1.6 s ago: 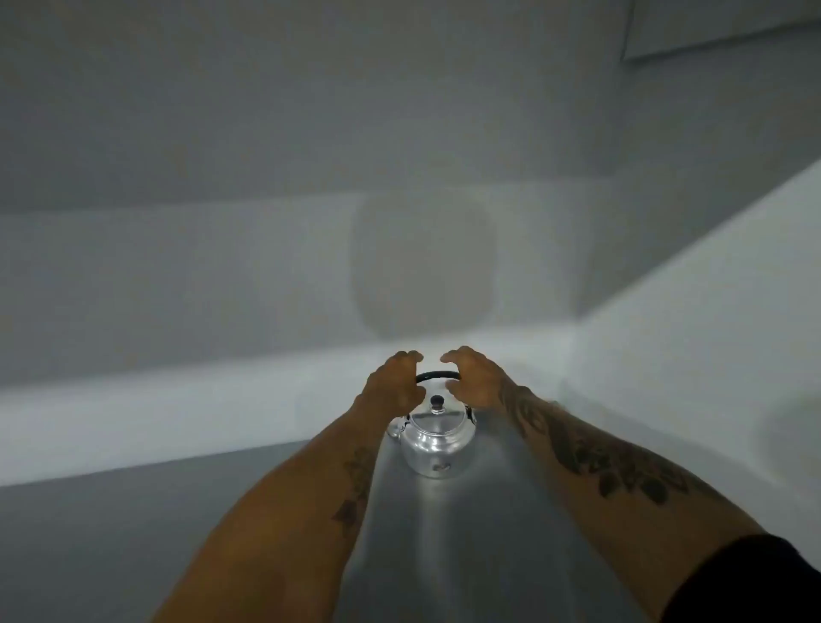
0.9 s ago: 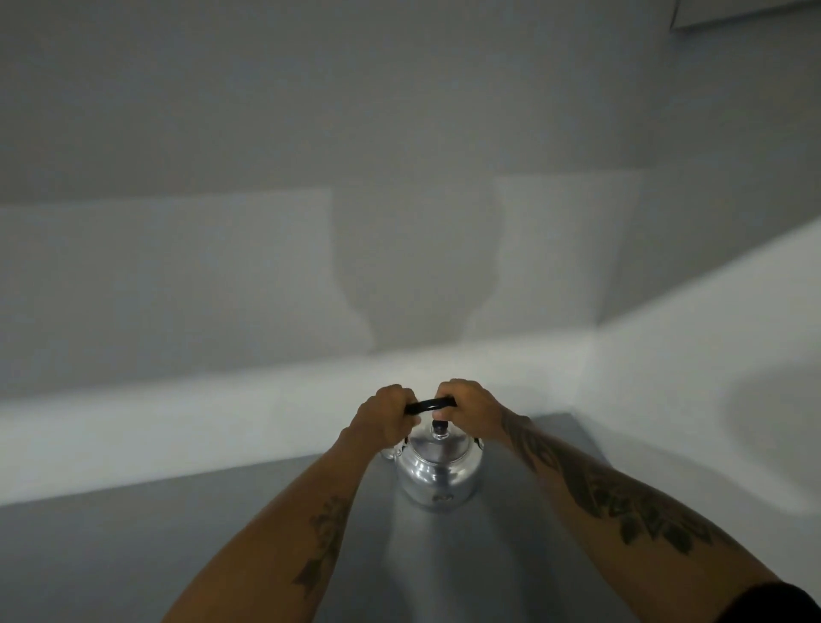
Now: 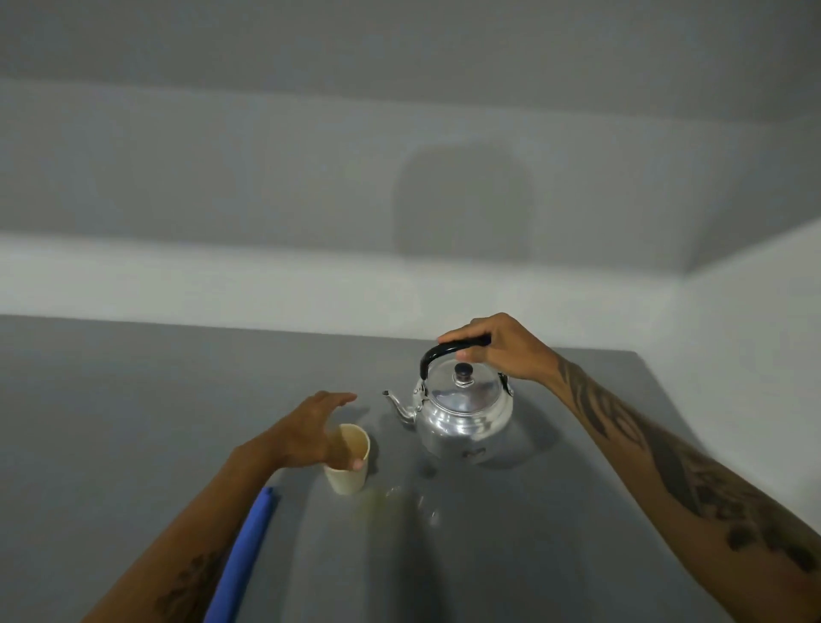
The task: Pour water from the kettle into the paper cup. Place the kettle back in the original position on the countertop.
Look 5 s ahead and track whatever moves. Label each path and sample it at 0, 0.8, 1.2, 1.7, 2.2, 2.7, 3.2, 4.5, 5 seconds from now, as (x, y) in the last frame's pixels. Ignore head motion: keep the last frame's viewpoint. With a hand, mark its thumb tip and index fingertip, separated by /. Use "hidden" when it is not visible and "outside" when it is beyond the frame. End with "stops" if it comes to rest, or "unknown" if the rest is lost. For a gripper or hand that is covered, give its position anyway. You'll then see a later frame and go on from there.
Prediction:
silver kettle with black handle: (463, 411) (447, 443) (453, 443) (456, 438) (462, 433) (466, 430) (469, 428) (469, 429) (528, 382)
left hand: (363, 466)/(357, 395) (350, 489)/(344, 434) (348, 491)/(345, 436) (347, 490)/(343, 434) (346, 490)/(342, 435) (346, 491)/(343, 434) (346, 490)/(342, 434) (444, 384)/(448, 332) (530, 330)/(528, 322)
right hand: (459, 356)/(442, 339) (413, 388)/(389, 377) (410, 389)/(390, 375) (410, 385)/(391, 374) (412, 383)/(392, 372) (414, 382)/(393, 372) (414, 379)/(393, 370) (470, 367)/(468, 354) (548, 330)/(548, 318)

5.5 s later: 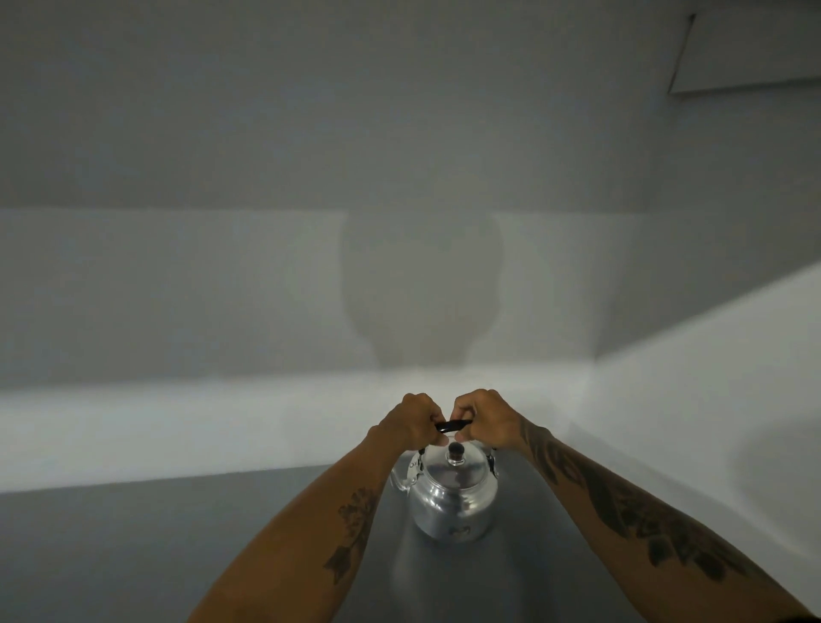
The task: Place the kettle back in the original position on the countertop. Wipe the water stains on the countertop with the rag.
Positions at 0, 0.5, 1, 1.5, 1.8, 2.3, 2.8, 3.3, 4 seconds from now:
silver kettle with black handle: (453, 493) (449, 479) (449, 477) (449, 470) stops
left hand: (446, 442)/(443, 431) (440, 429)/(437, 422) (436, 421)/(432, 398) (201, 595)/(185, 527) outside outside outside outside outside
right hand: (462, 444)/(456, 431) (458, 428)/(452, 417) (456, 430)/(446, 407) (242, 578)/(238, 522) outside outside outside outside outside

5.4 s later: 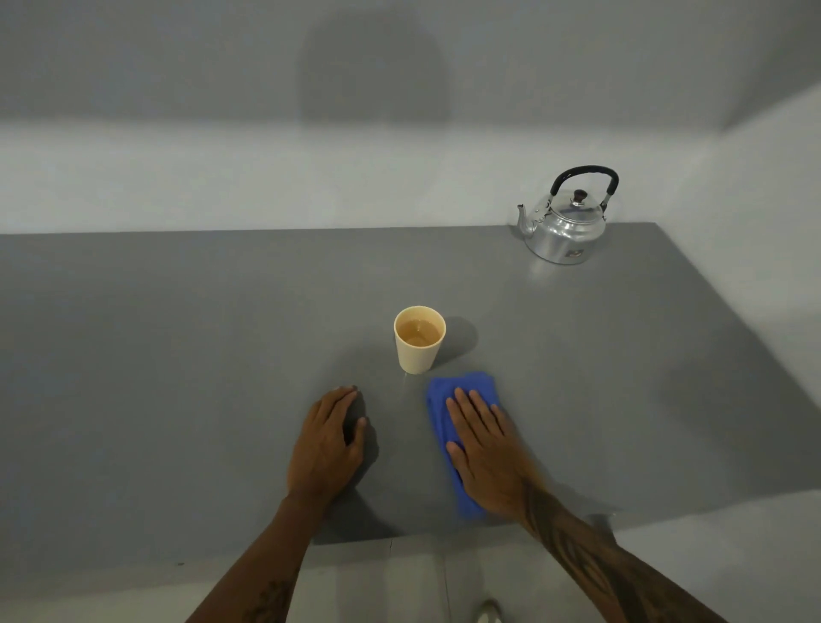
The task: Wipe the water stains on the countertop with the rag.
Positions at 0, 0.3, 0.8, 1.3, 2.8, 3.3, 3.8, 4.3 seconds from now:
blue rag: (464, 434) (475, 380) (483, 395) (482, 380) (531, 381) (539, 380) (464, 377) (291, 446)
left hand: (362, 421)/(353, 393) (364, 421)/(354, 392) (364, 420)/(353, 392) (363, 419)/(354, 391) (525, 395)/(483, 376) (532, 406)/(485, 390) (457, 425)/(432, 433) (315, 486)/(275, 486)
right hand: (453, 438)/(457, 404) (458, 382)/(468, 362) (470, 398)/(474, 373) (465, 382)/(472, 359) (504, 343)/(498, 322) (512, 341)/(514, 334) (447, 325)/(443, 312) (300, 376)/(290, 362)

